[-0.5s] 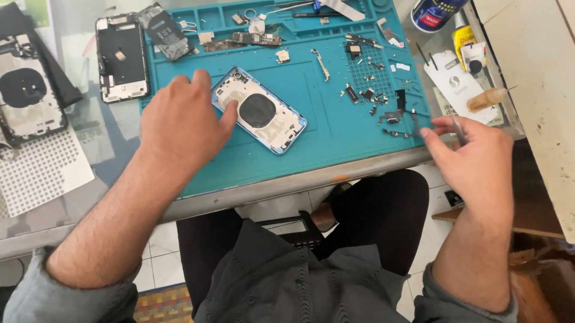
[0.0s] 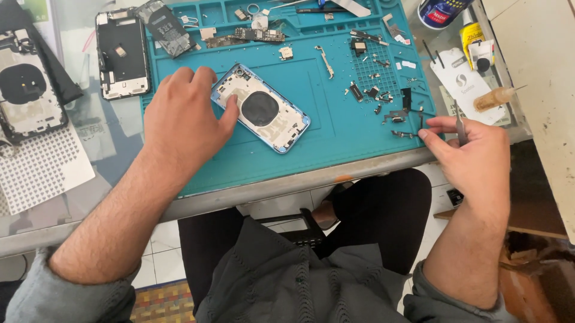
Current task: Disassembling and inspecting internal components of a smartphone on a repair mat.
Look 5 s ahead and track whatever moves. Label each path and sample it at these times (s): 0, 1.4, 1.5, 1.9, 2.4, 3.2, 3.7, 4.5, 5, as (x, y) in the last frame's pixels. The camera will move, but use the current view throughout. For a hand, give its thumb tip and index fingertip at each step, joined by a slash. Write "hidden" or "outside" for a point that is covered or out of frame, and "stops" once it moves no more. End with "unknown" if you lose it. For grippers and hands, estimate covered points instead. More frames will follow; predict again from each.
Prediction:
black flex cable: (414, 134) (300, 127) (299, 128) (296, 127) (296, 127) (297, 129) (297, 128) (296, 123) (286, 106)
metal tweezers: (460, 126) (341, 92) (339, 92) (336, 95) (323, 101) (319, 108) (321, 106) (340, 93) (337, 4)
left hand: (233, 98)/(209, 88) (218, 95)/(211, 97) (219, 94)/(212, 95) (219, 93)/(211, 92) (247, 100)/(236, 101) (276, 147)/(280, 140) (276, 146)/(281, 141) (278, 139)/(274, 141) (267, 124)/(268, 130)
right hand: (423, 134)/(429, 125) (313, 118)/(317, 103) (313, 118)/(315, 103) (313, 121)/(309, 111) (311, 123)/(305, 118) (312, 120)/(302, 112) (313, 120)/(302, 111) (313, 115)/(308, 106) (341, 11)/outside

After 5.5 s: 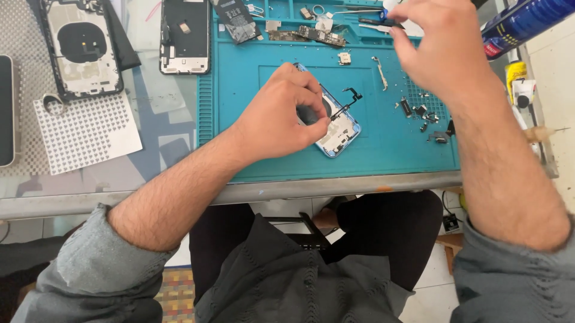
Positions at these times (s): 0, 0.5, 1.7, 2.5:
blue phone back housing: (320, 110) (320, 110) (320, 110) (308, 114)
black flex cable: (348, 105) (348, 108) (350, 130) (352, 139)
left hand: (324, 121)/(324, 130) (323, 121)/(324, 128) (316, 130)/(298, 120) (283, 91)/(264, 95)
right hand: (393, 29)/(387, 20) (360, 101)/(358, 96) (361, 126)/(358, 119) (361, 138)/(359, 130)

